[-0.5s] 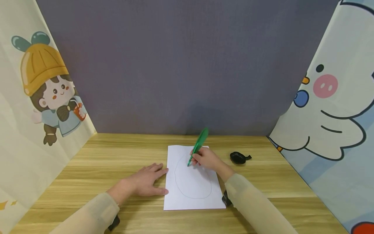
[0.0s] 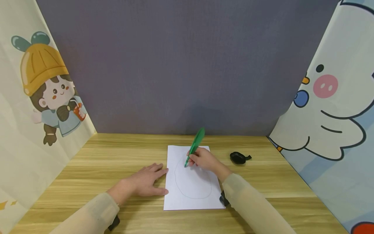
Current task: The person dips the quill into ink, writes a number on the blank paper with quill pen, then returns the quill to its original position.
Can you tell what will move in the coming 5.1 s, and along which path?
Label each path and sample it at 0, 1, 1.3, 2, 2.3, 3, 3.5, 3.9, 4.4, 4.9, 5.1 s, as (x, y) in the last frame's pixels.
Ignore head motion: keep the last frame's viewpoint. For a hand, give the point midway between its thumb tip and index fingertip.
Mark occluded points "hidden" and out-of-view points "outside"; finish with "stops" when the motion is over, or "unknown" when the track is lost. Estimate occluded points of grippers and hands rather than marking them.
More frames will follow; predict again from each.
green feather quill pen: (195, 145) (188, 148) (186, 150) (185, 150) (186, 150) (212, 147) (232, 147) (239, 148) (252, 144) (259, 146) (257, 151)
right hand: (190, 157) (182, 161) (181, 162) (180, 163) (180, 163) (205, 157) (224, 157) (231, 157) (243, 151) (250, 149) (250, 150)

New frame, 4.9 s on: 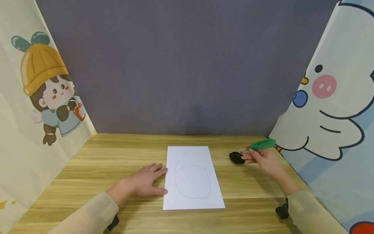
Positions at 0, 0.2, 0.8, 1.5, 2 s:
green feather quill pen: (258, 146) (256, 151) (261, 160) (256, 173) (254, 176)
right hand: (249, 149) (250, 150) (257, 151) (253, 165) (251, 168)

